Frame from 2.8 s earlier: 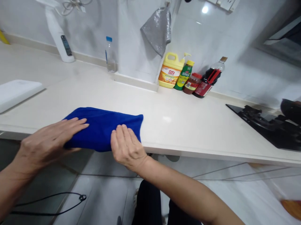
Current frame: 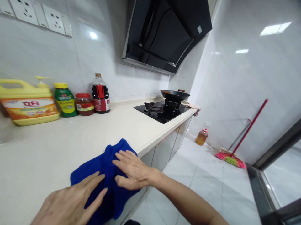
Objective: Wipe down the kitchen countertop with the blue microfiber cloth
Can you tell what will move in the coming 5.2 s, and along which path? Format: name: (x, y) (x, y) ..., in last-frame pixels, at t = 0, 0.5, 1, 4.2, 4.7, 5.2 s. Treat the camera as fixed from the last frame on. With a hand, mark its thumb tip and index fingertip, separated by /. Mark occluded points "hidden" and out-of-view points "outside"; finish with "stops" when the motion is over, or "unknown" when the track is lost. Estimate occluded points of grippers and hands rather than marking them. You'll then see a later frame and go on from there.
blue microfiber cloth: (106, 181) (131, 155) (159, 137) (130, 135) (110, 141) (86, 147)
right hand: (113, 180)/(112, 161) (134, 149)/(132, 138) (160, 130)/(159, 125) (107, 141)/(113, 128) unknown

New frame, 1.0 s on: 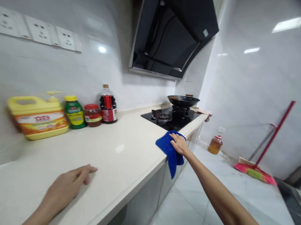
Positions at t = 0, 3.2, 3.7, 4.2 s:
blue microfiber cloth: (171, 150) (139, 149) (118, 156) (93, 164)
right hand: (171, 141)/(170, 135) (115, 156)/(121, 141) unknown

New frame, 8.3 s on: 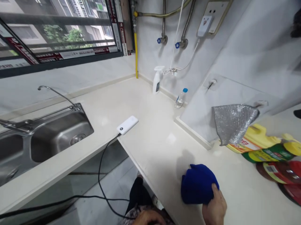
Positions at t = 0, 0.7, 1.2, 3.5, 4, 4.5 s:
blue microfiber cloth: (198, 184) (227, 213) (211, 205) outside stops
black cable: (111, 207) (111, 207) (113, 190) (195, 208) outside outside
left hand: outside (127, 196)/(128, 200) (142, 189)/(140, 200) unknown
right hand: (206, 188)/(208, 181) (240, 217)/(236, 209) (228, 208)/(223, 202) (195, 192)/(190, 173) (210, 206)/(201, 189) outside/(221, 204)

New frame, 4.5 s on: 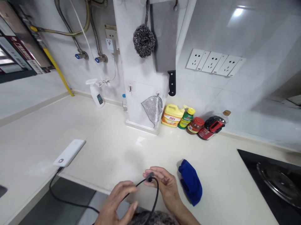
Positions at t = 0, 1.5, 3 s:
black cable: (140, 183) (138, 178) (143, 189)
left hand: (135, 203)/(138, 192) (142, 189)/(146, 199) (142, 193)/(141, 189)
right hand: (154, 178)/(151, 171) (149, 180)/(146, 182) (150, 185)/(146, 184)

